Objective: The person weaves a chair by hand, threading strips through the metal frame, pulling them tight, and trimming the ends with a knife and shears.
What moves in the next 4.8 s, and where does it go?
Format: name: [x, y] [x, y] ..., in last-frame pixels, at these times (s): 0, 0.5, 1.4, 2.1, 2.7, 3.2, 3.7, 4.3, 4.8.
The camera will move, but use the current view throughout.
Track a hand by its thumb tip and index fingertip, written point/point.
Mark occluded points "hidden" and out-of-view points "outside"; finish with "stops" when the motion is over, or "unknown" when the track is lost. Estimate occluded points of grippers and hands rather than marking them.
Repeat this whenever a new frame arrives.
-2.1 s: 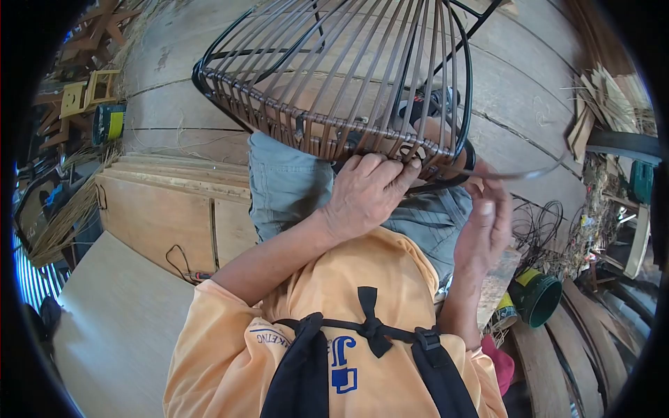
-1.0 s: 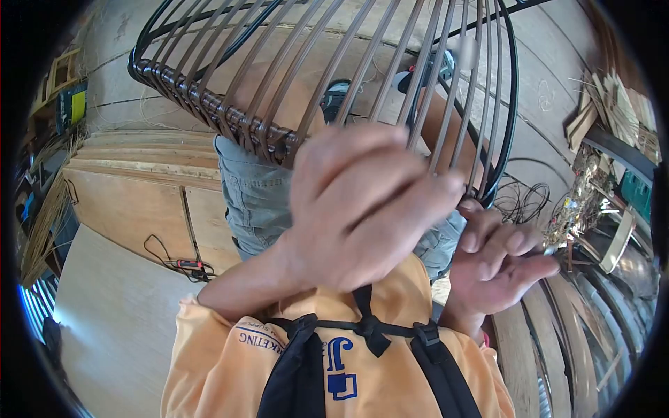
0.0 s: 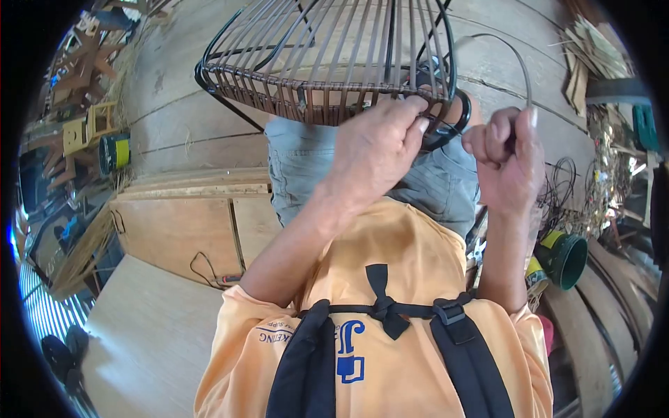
metal-framed woven chair: [334, 42] [338, 29] [342, 25] [338, 27] [333, 23] [333, 23] [341, 22] [351, 8] [305, 23]
brown weaving strip: [527, 84] [516, 81] [543, 128] [527, 181] [607, 201] [493, 111] stops
left hand: [417, 121]/[417, 101] [420, 128]/[409, 117] [421, 128]/[411, 125] [421, 150]/[409, 110] [408, 176]/[403, 154] [335, 130]/[319, 112] [225, 97]/[246, 77] [218, 37]/[239, 28] [211, 37]/[220, 41]
right hand: [534, 110]/[501, 137] [529, 110]/[488, 130] [556, 165]/[520, 172] [554, 198]/[544, 180] [625, 277]/[630, 265] [580, 180]/[572, 168] [465, 46]/[447, 56] [452, 47]/[434, 65] [385, 50]/[375, 60]

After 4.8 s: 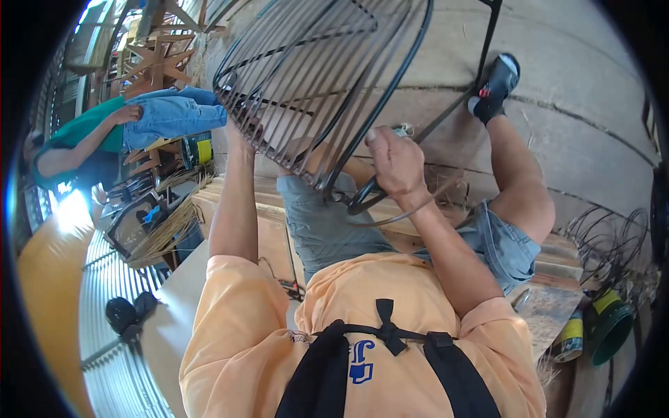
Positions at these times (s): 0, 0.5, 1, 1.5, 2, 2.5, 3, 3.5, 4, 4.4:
metal-framed woven chair: [319, 73] [283, 107] [276, 108] [297, 103] [296, 103] [292, 106] [309, 94] [329, 62] stops
brown weaving strip: [408, 214] [408, 214] [408, 214] [425, 198] [347, 186] [354, 215] [369, 282] [391, 353] [434, 302] [442, 315]
left hand: [235, 100]/[244, 103] [238, 109]/[247, 112] [244, 115]/[248, 116] [370, 251]/[370, 223] [336, 231]/[336, 251] [348, 255]/[337, 266] [356, 296]/[351, 290] [331, 342]/[324, 334] [338, 233]/[327, 207] [357, 236]/[339, 201]
right hand: [373, 133]/[372, 139] [389, 129]/[383, 128] [384, 142]/[382, 140] [370, 143]/[379, 144] [366, 153]/[372, 150] [376, 148]/[375, 147] [426, 164]/[428, 156] [332, 276]/[324, 258] [363, 298]/[368, 279] [425, 377]/[429, 357]

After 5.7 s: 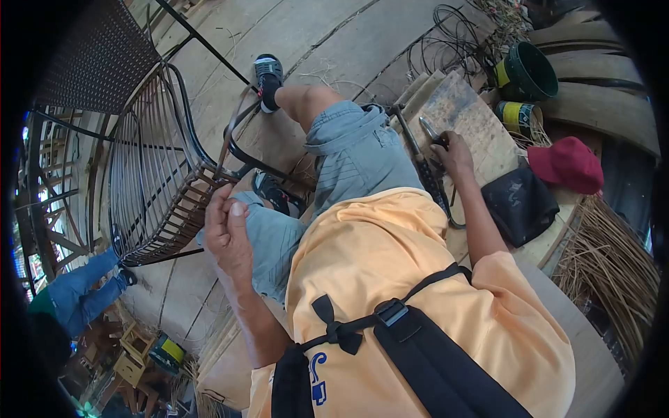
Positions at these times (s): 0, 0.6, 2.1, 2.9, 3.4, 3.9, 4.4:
metal-framed woven chair: [152, 157] [152, 157] [152, 157] [146, 160] [165, 153] [132, 155] [126, 153]
brown weaving strip: [228, 141] [202, 149] [254, 190] [202, 139] [267, 197] [249, 198] [241, 188]
dark-handled knife: [435, 136] [288, 187] hidden hidden [87, 98] [172, 111] [177, 119]
left hand: [237, 203]/[230, 187] [271, 227]/[268, 170] [182, 157]/[177, 167] [184, 135]/[178, 145] [103, 63]/[116, 67] [184, 104]/[183, 97] [192, 109]/[188, 107]
right hand: [438, 144]/[444, 137] [296, 180]/[292, 159] [267, 86]/[263, 86] [219, 141]/[220, 148] [219, 109]/[214, 115] [219, 101]/[212, 107] [220, 103]/[214, 112]

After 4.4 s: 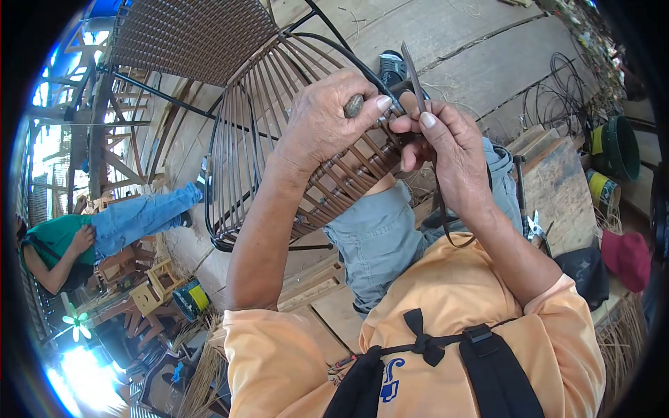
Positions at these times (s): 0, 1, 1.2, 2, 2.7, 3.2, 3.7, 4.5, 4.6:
metal-framed woven chair: [267, 115] [317, 118] [319, 120] [273, 146] stops
brown weaving strip: [446, 225] [464, 226] [467, 228] [478, 232] [479, 234] [477, 232] [468, 232] [505, 224] [507, 220]
dark-handled knife: [355, 104] [297, 70] [306, 69] [366, 76] [345, 94] [334, 103] [341, 114] [321, 108] [321, 107]
left hand: [381, 103]/[371, 97] [213, 50]/[252, 37] [246, 18]/[257, 24] outside/[314, 14] [267, 32]/[288, 64] [248, 58]/[273, 79] [258, 77]/[282, 85] [245, 69]/[268, 80] [250, 67]/[271, 79]
right hand: [425, 117]/[411, 121] [429, 104]/[411, 112] [423, 103]/[408, 108] [430, 112]/[414, 122] [432, 111]/[415, 119] [422, 107]/[409, 109] [415, 105]/[406, 108] [416, 110]/[419, 123] [419, 113]/[424, 128]

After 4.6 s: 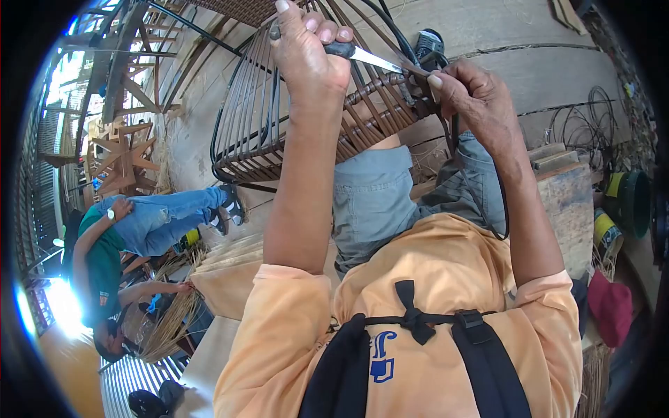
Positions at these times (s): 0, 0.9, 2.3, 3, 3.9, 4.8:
brown weaving strip: [504, 204] [521, 227] [526, 214] [528, 222] [514, 213] [510, 213]
dark-handled knife: [341, 50] [340, 59] [390, 42] [371, 54] [341, 63] [353, 59]
left hand: [280, 2]/[298, 17] [274, 25]/[294, 32] outside outside/[325, 13] [285, 5]/[303, 26] outside/[301, 2]
right hand: [437, 76]/[440, 94] [441, 72]/[447, 83] [424, 63]/[437, 77] [421, 73]/[438, 82] [417, 81]/[430, 88] [418, 84]/[431, 89]

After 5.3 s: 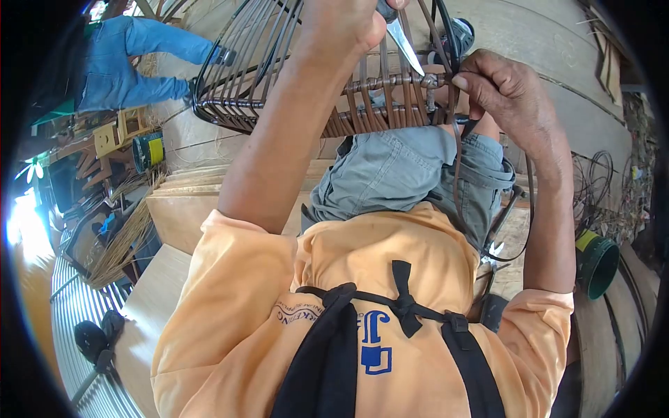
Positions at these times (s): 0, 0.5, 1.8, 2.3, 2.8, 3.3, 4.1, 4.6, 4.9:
brown weaving strip: [491, 256] [489, 258] [493, 259] [489, 262] [496, 258] [492, 246] [483, 232] [471, 215] [467, 200]
dark-handled knife: [389, 15] [406, 44] [416, 46] [384, 20] [362, 29] [344, 45] [333, 40] [337, 42] [340, 42]
right hand: [458, 77]/[463, 85] [456, 79]/[462, 86] [456, 75]/[461, 78] [459, 71]/[463, 76] [460, 75]/[470, 83] [471, 74]/[475, 85] [452, 76]/[468, 77] [459, 84]/[466, 80] [460, 88]/[465, 81]

